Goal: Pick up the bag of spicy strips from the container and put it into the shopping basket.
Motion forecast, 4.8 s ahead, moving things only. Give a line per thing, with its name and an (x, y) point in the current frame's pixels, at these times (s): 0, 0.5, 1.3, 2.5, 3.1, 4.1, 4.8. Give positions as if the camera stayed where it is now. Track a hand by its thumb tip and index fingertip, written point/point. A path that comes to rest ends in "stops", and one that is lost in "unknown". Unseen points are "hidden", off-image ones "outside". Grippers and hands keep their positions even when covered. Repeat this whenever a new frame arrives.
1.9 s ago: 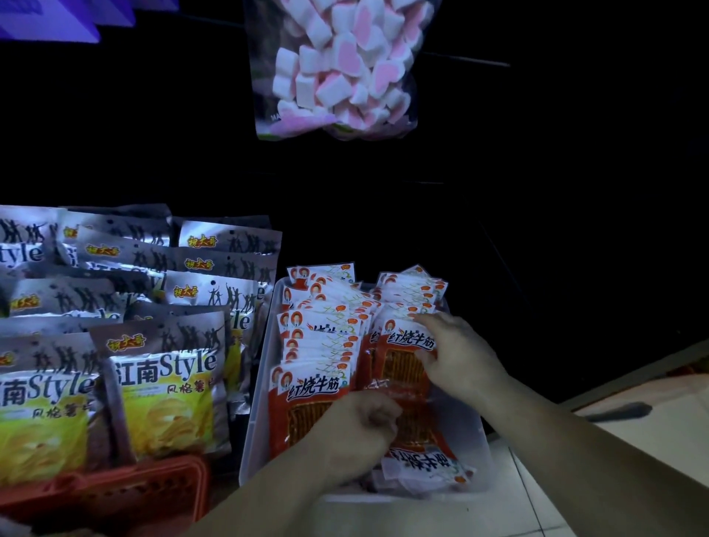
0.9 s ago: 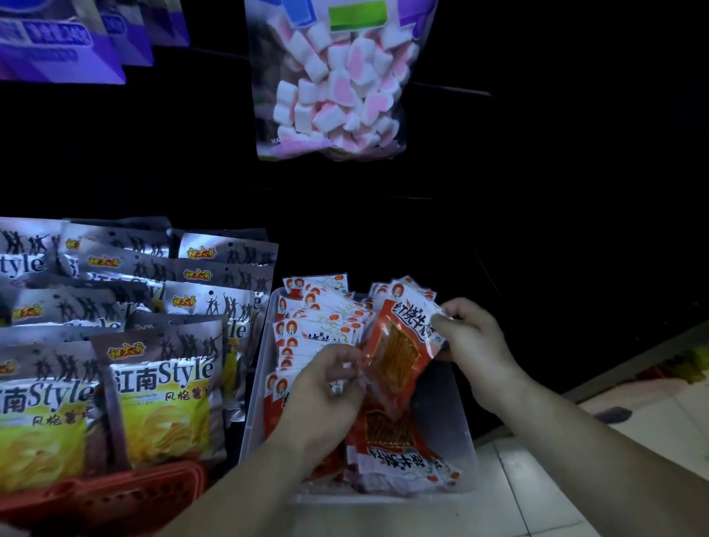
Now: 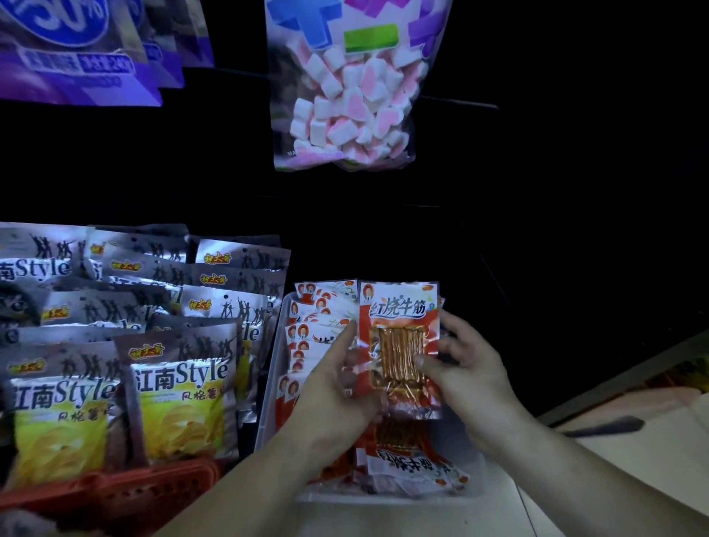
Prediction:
red and white spicy strips packet: (399, 350) (393, 345) (400, 369) (407, 433) (406, 441) stops
red and white spicy strips packet: hidden hidden hidden (396, 374) (391, 369) (405, 366) (406, 358)
left hand: (387, 393)/(357, 316) (385, 372)/(390, 320) (388, 382)/(376, 319) (385, 435)/(410, 403) (363, 406)/(378, 366) (388, 378)/(359, 313) (432, 426)/(412, 347)
right hand: (414, 361)/(429, 312) (406, 357)/(396, 346) (409, 364)/(404, 334) (440, 449)/(406, 434) (404, 359)/(409, 334) (425, 375)/(433, 326) (422, 375)/(432, 317)

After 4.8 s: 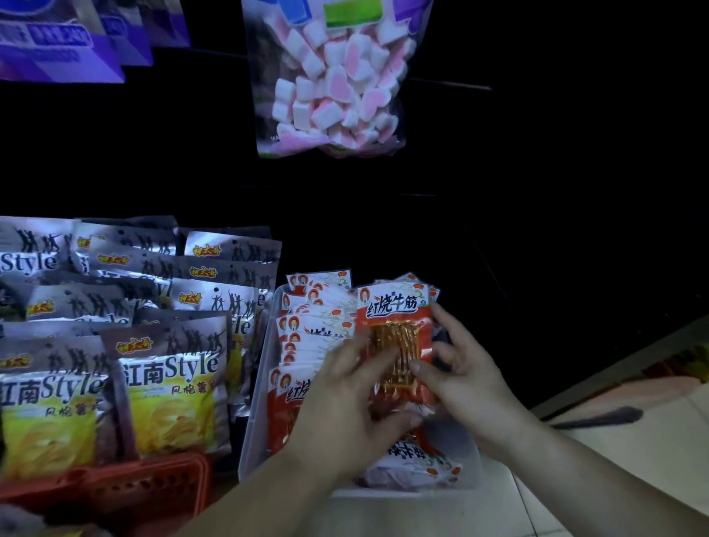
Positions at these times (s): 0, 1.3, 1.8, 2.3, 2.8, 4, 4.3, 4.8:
red and white spicy strips packet: (397, 349) (391, 384) (405, 372) (392, 421) (392, 421) hidden hidden hidden
red and white spicy strips packet: hidden hidden (379, 347) (384, 362) (384, 351) (390, 378) (375, 387) (342, 400)
left hand: (422, 417)/(402, 337) (374, 352)/(363, 306) (384, 388)/(400, 369) (352, 393)/(380, 374) (344, 402)/(365, 357) (344, 371)/(321, 305) (334, 427)/(286, 298) (322, 407)/(289, 253)
right hand: (413, 366)/(424, 306) (413, 346)/(425, 323) (419, 356)/(405, 363) (403, 338)/(404, 314) (417, 345)/(406, 331) (411, 370)/(411, 276) (420, 375)/(433, 317) (377, 351)/(393, 275)

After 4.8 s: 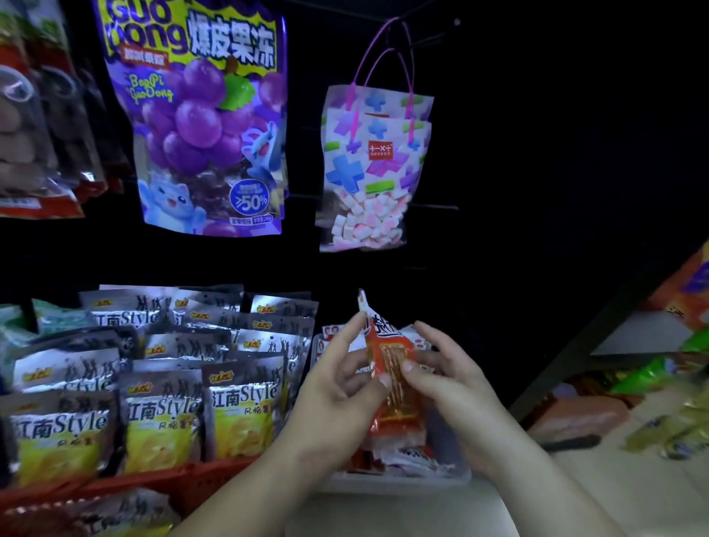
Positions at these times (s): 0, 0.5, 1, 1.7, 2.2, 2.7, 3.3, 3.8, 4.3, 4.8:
red and white spicy strips packet: (391, 376) (383, 382) (393, 375) (409, 387) (403, 428) (398, 428) hidden hidden hidden hidden
red and white spicy strips packet: hidden hidden hidden hidden (403, 386) (399, 385) (407, 381) (409, 395) (418, 360) (416, 353)
left hand: (384, 378)/(369, 314) (358, 383)/(341, 316) (379, 403)/(393, 340) (394, 387)/(380, 374) (370, 414)/(389, 400) (368, 401)/(380, 394) (396, 371)/(395, 343) (401, 376)/(401, 335) (440, 382)/(437, 339) (404, 373)/(385, 318)
right hand: (403, 359)/(409, 324) (397, 385)/(399, 334) (419, 344)/(421, 318) (420, 357)/(413, 333) (433, 426)/(421, 417) (414, 380)/(414, 360) (416, 355)/(419, 350) (423, 372)/(421, 335) (434, 356)/(428, 340) (432, 363)/(440, 326)

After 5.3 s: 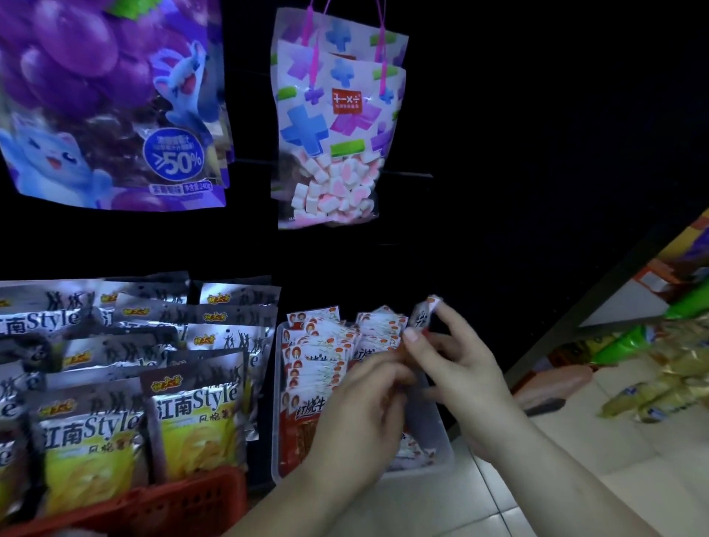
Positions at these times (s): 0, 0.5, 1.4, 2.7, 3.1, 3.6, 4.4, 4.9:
red and white spicy strips packet: (412, 338) (404, 387) (379, 413) hidden hidden hidden hidden hidden
red and white spicy strips packet: hidden hidden (371, 368) (421, 384) (407, 370) (419, 357) (403, 341) (413, 384)
left hand: (399, 390)/(420, 380) (386, 381)/(391, 350) (344, 387)/(360, 374) (393, 368)/(382, 315) (412, 360)/(409, 315) (418, 380)/(414, 331) (383, 377)/(416, 353) (397, 428)/(415, 428)
right hand: (408, 337)/(428, 296) (415, 361)/(411, 340) (381, 363)/(381, 340) (432, 366)/(432, 314) (446, 330)/(444, 292) (428, 348)/(429, 321) (442, 333)/(451, 306) (429, 359)/(425, 333)

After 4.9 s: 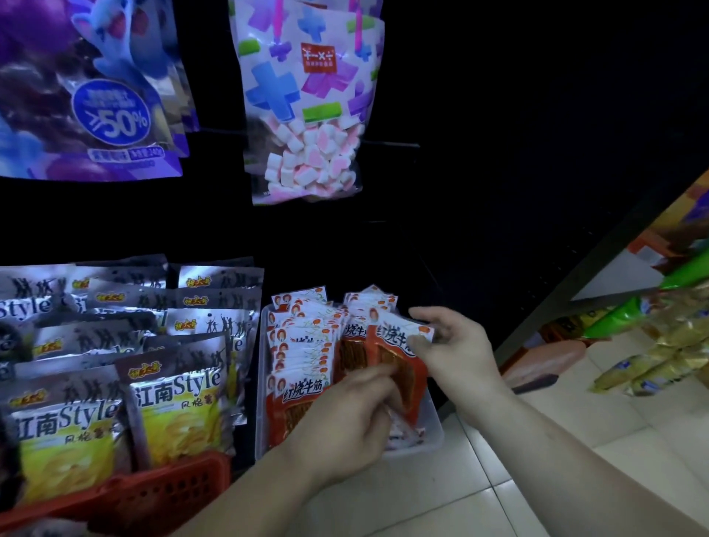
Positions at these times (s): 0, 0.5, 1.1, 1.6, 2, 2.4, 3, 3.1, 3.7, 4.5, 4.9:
red and white spicy strips packet: (397, 363) (364, 394) (362, 387) (362, 387) hidden hidden hidden hidden hidden hidden hidden
red and white spicy strips packet: (354, 349) (354, 349) (356, 340) (368, 328) (366, 338) (373, 358) (403, 367) (401, 360) (409, 340) (392, 331) (386, 336)
left hand: (379, 409)/(398, 408) (326, 382)/(346, 367) (335, 373)/(345, 349) (334, 369)/(345, 343) (353, 341)/(330, 327) (362, 359)/(335, 303) (444, 431)/(417, 320) (441, 411)/(414, 305) (397, 357)/(388, 277) (379, 383)/(401, 324) (379, 397)/(397, 372)
right hand: (414, 337)/(408, 310) (405, 394)/(386, 390) (365, 339)/(371, 334) (398, 324)/(391, 324) (390, 315)/(404, 285) (384, 358)/(413, 277) (397, 343)/(399, 301) (407, 324)/(404, 295) (422, 331)/(422, 284) (421, 292)/(424, 286) (399, 331)/(395, 315)

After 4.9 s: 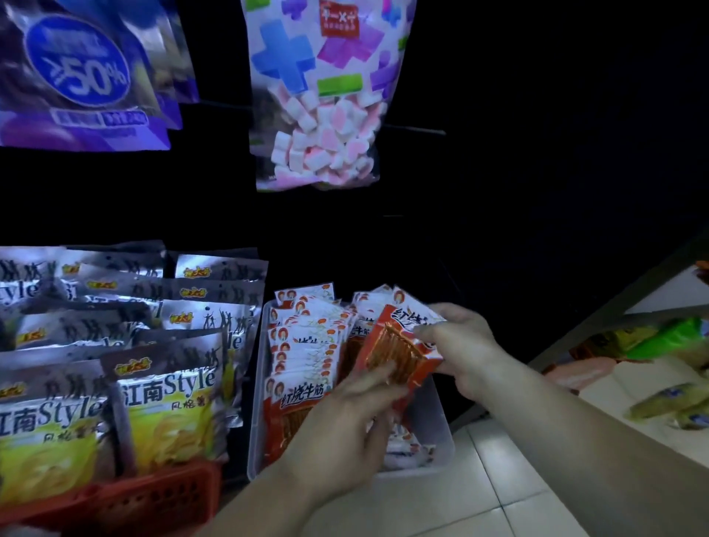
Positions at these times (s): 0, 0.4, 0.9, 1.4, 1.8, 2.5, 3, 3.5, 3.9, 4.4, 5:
red and white spicy strips packet: (399, 345) (363, 397) (362, 393) hidden hidden hidden hidden hidden hidden hidden hidden
red and white spicy strips packet: (357, 345) (357, 345) (354, 339) (375, 353) (396, 341) (393, 352) (380, 346) (397, 387) (374, 357) (371, 396) (371, 396)
red and white spicy strips packet: hidden hidden hidden hidden hidden hidden hidden hidden (366, 328) (368, 343) (376, 338)
left hand: (388, 414)/(410, 386) (334, 390)/(342, 354) (323, 385)/(343, 357) (353, 368)/(352, 324) (359, 346)/(360, 298) (371, 351)/(353, 279) (366, 360)/(363, 289) (385, 391)/(369, 381) (338, 367)/(347, 366) (344, 395)/(354, 384) (343, 401)/(359, 392)
right hand: (413, 339)/(410, 321) (385, 404)/(369, 397) (367, 335)/(365, 335) (402, 328)/(400, 323) (411, 362)/(433, 284) (418, 353)/(428, 301) (413, 343)/(423, 290) (427, 364)/(418, 315) (388, 340)/(389, 345) (387, 347)/(380, 332) (401, 332)/(399, 333)

